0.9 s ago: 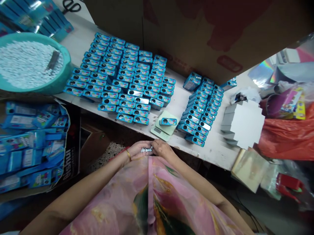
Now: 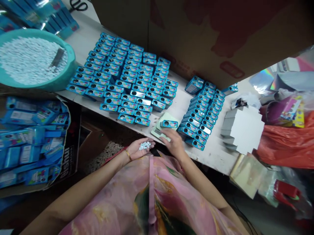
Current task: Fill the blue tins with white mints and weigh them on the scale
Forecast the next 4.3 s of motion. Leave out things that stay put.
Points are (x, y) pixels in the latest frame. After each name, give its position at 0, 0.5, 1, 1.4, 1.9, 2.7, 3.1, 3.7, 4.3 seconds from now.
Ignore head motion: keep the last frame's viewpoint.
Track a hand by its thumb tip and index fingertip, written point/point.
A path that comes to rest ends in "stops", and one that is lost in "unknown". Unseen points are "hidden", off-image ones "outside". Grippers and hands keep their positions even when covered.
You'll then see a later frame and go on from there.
blue mint tin: (169, 124) (188, 95) (173, 78) stops
blue mint tin: hidden hidden hidden (192, 86) (189, 94) (170, 124) stops
handful of white mints: (145, 146) (131, 142) (129, 141) (132, 137) (131, 142) (138, 144) (137, 145) (146, 134) (134, 142)
left hand: (148, 140)/(152, 140) (135, 136)/(136, 134) (132, 135)/(134, 133) (134, 131)/(136, 129) (133, 134)/(135, 133) (143, 136)/(146, 136) (141, 138)/(144, 138) (151, 127)/(156, 127) (137, 136)/(143, 133)
right hand: (162, 138)/(160, 131) (192, 100)/(194, 92) (180, 77)/(179, 74) (194, 84)/(192, 82) (196, 95)/(193, 95) (143, 145)/(142, 144) (141, 146)/(139, 144) (170, 125)/(166, 122) (187, 126)/(185, 123)

